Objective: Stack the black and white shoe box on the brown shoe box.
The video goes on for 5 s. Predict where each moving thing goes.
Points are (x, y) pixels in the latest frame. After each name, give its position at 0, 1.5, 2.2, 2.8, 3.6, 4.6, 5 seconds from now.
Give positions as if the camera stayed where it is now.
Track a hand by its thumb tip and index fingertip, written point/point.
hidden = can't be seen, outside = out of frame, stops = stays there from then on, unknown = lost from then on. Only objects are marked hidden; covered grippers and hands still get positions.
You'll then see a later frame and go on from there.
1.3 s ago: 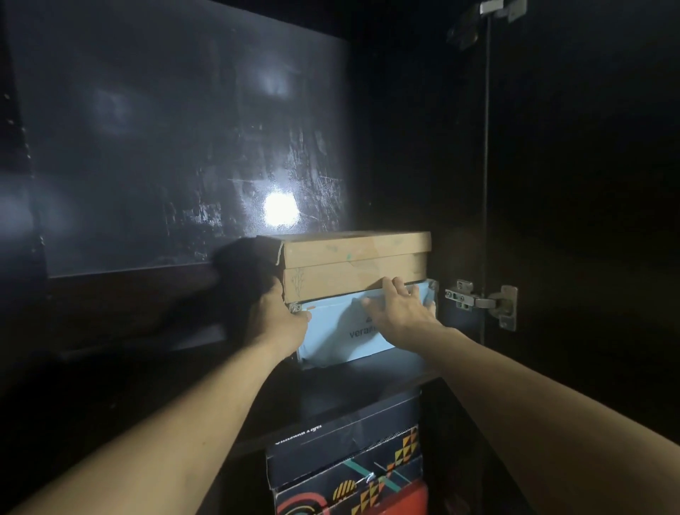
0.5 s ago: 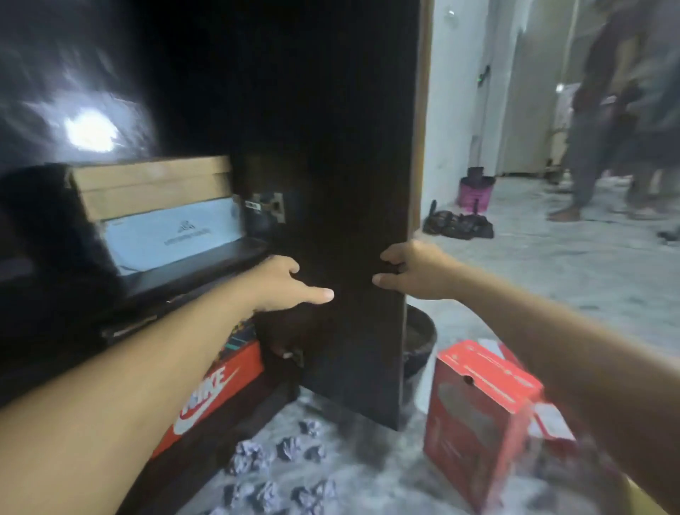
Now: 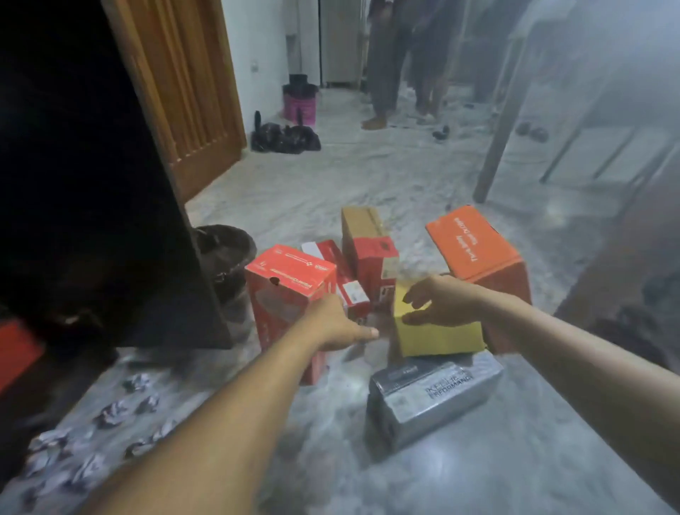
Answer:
black and white Skechers shoe box: (433, 395) (381, 425) (215, 380) outside outside outside outside
left hand: (379, 329)/(348, 308) (344, 400)/(329, 405) (152, 370)/(119, 357) outside unknown
right hand: (404, 320)/(406, 308) (425, 414)/(446, 409) (299, 349)/(304, 314) outside outside outside outside

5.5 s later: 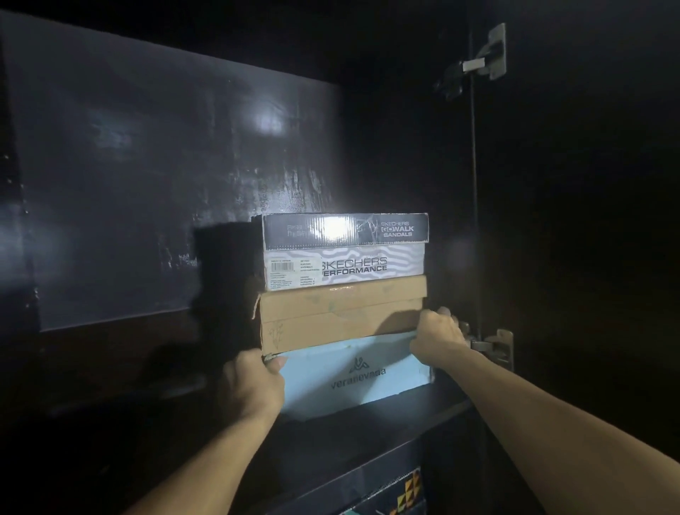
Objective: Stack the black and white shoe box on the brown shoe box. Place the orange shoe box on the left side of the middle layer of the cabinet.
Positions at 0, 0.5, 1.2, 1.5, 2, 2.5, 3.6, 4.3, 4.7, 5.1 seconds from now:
brown shoe box: (342, 313) (318, 329) (380, 321) (387, 315) (398, 316) (428, 311) hidden hidden hidden hidden
light blue shoe box: (353, 375) (332, 405) (389, 389) (395, 379) (401, 387) (444, 413) stops
black and white Skechers shoe box: (342, 251) (317, 250) (369, 251) (378, 249) stops
left hand: (275, 356)/(270, 369) (267, 344)/(245, 343) (326, 312)/(315, 337) (344, 304)/(330, 331) (386, 286)/(354, 272) (449, 314)/(394, 285) unknown
right hand: (421, 337)/(422, 323) (412, 377)/(408, 371) (420, 430)/(395, 381) (428, 427)/(386, 361) (426, 424)/(404, 341) (581, 472)/(539, 391) unknown

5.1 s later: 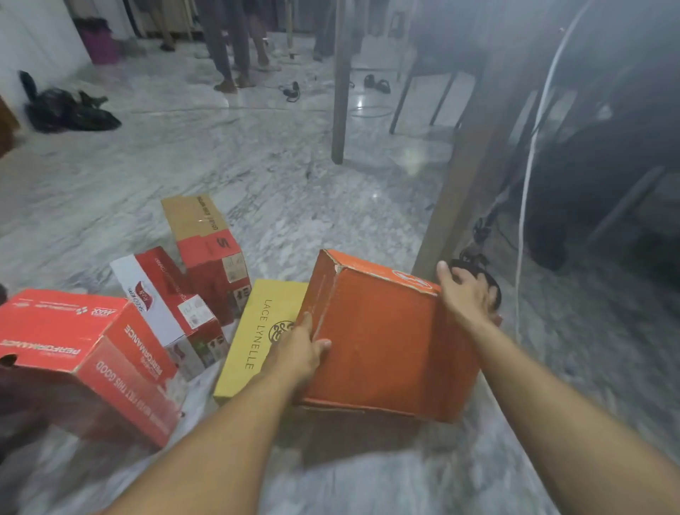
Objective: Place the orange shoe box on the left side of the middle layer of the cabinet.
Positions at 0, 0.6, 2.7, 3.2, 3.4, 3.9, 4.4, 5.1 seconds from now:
left hand: (326, 336)/(305, 309) (271, 275)/(291, 316) unknown
right hand: (443, 264)/(457, 267) (496, 353)/(487, 343) unknown

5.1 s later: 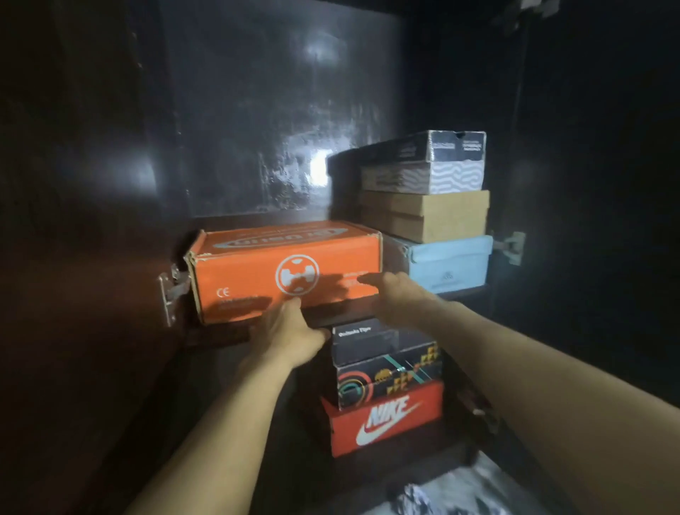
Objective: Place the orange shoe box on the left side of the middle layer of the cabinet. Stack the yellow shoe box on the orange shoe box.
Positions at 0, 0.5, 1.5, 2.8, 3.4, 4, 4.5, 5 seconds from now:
yellow shoe box: hidden hidden outside outside outside (448, 275) (323, 201) (289, 218)
left hand: (329, 331)/(305, 306) (673, 478)/(605, 397) outside outside outside (369, 280)/(323, 200) (260, 197)/(213, 151) (235, 245)/(223, 198)
right hand: (374, 298)/(358, 277) outside unknown

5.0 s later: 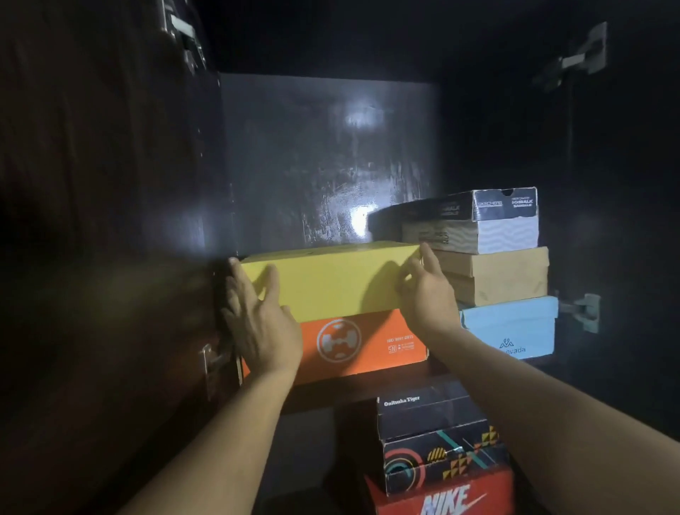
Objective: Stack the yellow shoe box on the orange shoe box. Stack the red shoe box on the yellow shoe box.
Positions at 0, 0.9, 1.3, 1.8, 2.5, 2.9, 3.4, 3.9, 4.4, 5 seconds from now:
red Skechers Performance shoe box: outside outside outside outside outside outside outside (579, 446) (390, 219) (327, 210)
left hand: (279, 312)/(269, 267) (454, 400)/(437, 377) outside outside outside outside outside (451, 422)/(397, 371) (328, 206)/(257, 189) (276, 217)/(236, 194)
right hand: (405, 282)/(404, 278) (513, 375)/(510, 353) outside outside unknown

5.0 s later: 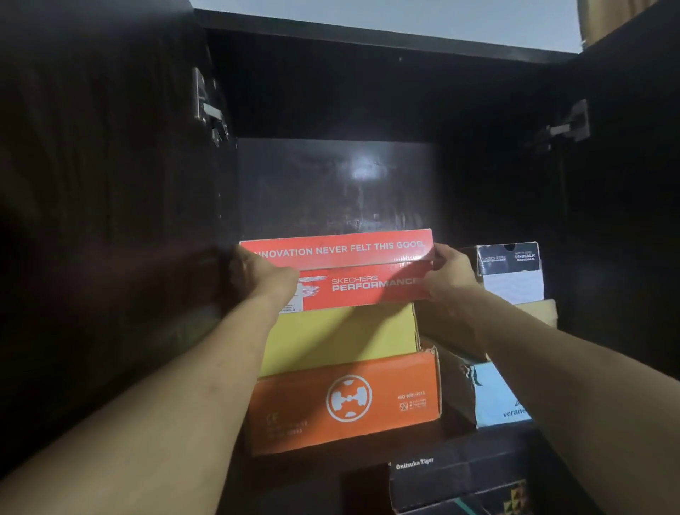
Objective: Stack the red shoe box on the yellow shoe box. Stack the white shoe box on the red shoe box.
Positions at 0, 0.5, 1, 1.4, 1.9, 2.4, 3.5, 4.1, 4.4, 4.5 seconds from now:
red Skechers Performance shoe box: (338, 269) (325, 274) (329, 274) (339, 285) hidden hidden hidden hidden hidden hidden
left hand: (288, 273)/(250, 251) (288, 326)/(250, 260) (309, 330)/(281, 267) (554, 454)/(525, 432) outside unknown
right hand: (426, 280)/(421, 254) (409, 283)/(408, 281) (427, 309)/(425, 300) (630, 412)/(633, 406) unknown

